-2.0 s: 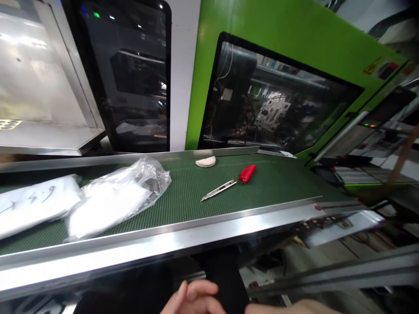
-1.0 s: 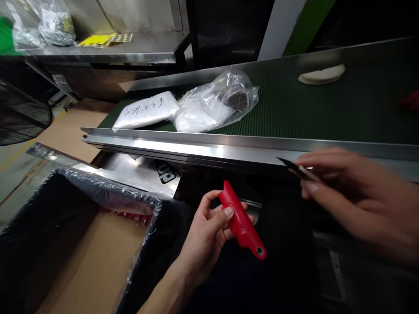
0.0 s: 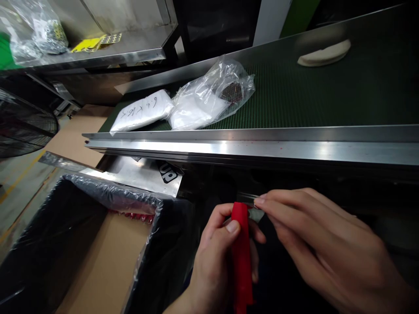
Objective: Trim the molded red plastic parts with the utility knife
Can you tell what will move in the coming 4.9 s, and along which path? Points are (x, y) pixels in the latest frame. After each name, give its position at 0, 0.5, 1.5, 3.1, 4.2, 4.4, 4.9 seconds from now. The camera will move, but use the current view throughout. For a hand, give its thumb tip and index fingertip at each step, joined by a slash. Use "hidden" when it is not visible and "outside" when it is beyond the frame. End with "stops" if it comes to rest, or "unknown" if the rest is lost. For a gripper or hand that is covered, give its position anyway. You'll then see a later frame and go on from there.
slim utility knife: (288, 208) (291, 209) (289, 222) hidden (313, 208) (305, 214) (296, 223)
red molded plastic part: (242, 257) (243, 259) (243, 256) (234, 237) (257, 274) (250, 269) (250, 276)
left hand: (235, 219)/(249, 220) (236, 220)/(249, 222) (234, 213)/(245, 214) (239, 200)/(238, 201) (278, 253)/(263, 241) (260, 248)/(264, 241) (256, 242)/(268, 240)
right hand: (284, 223)/(257, 206) (284, 225)/(259, 209) (284, 241)/(260, 226) unknown

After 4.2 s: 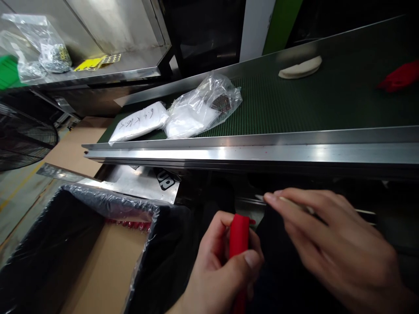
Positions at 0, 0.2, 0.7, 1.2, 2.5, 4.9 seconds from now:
slim utility knife: (304, 208) (299, 215) (292, 226) (296, 228) (297, 230) (396, 171)
red molded plastic part: (239, 266) (232, 262) (231, 267) (236, 267) (236, 270) (287, 109)
red molded plastic part: (402, 77) (402, 77) (402, 77) (402, 77) (402, 77) (277, 199)
left hand: (256, 246)/(246, 237) (242, 242)/(247, 237) (238, 237)/(250, 236) (242, 240)/(253, 239) (238, 236)/(266, 258) (301, 184)/(284, 173)
right hand: (289, 219)/(266, 202) (288, 227)/(264, 209) (284, 241)/(259, 224) (285, 245)/(261, 228) (281, 240)/(261, 229) (365, 185)/(343, 169)

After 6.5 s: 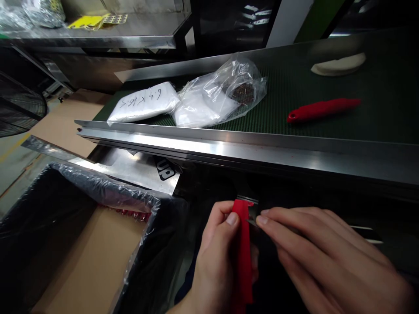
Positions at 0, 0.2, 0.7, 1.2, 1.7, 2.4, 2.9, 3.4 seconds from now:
slim utility knife: (311, 231) (312, 251) (314, 283) (323, 262) (332, 239) (339, 253) (353, 225) (349, 245)
red molded plastic part: (242, 255) (240, 253) (239, 242) (242, 253) (252, 272) (264, 282) (291, 313) (268, 308)
left hand: (233, 210)/(245, 217) (232, 206)/(245, 211) (233, 196)/(243, 198) (254, 218)/(246, 209) (288, 258)/(263, 238) (290, 276)/(279, 257) outside/(302, 290) (263, 270)/(304, 299)
right hand: (284, 239)/(260, 226) (285, 257)/(257, 245) (290, 283)/(260, 281) unknown

